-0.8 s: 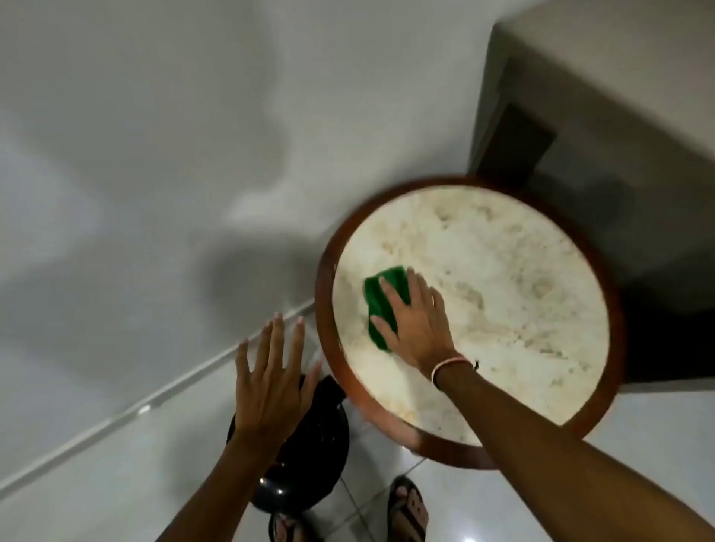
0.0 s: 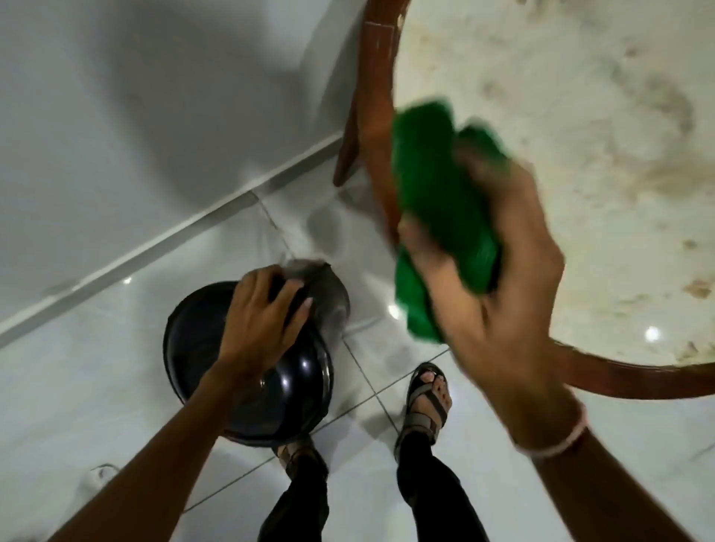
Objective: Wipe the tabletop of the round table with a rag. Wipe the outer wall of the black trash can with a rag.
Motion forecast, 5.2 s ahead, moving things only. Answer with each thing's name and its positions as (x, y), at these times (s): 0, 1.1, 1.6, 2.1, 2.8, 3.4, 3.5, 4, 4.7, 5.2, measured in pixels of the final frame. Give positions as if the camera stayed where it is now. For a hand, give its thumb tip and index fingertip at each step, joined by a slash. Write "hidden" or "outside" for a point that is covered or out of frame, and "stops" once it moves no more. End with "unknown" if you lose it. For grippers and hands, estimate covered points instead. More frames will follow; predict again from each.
green folded rag: (445, 218) (302, 291) (310, 303) (317, 314) (315, 350) (345, 322) (326, 327) (288, 343) (379, 328) (276, 266)
black lidded trash can: (263, 352) (214, 361) (217, 359) (221, 356) (264, 398) (273, 402) (268, 401) (270, 402) (298, 410) (289, 374)
left hand: (305, 302)/(290, 289) (173, 353)/(168, 315) unknown
right hand: (410, 216)/(440, 160) (298, 287)/(306, 276) unknown

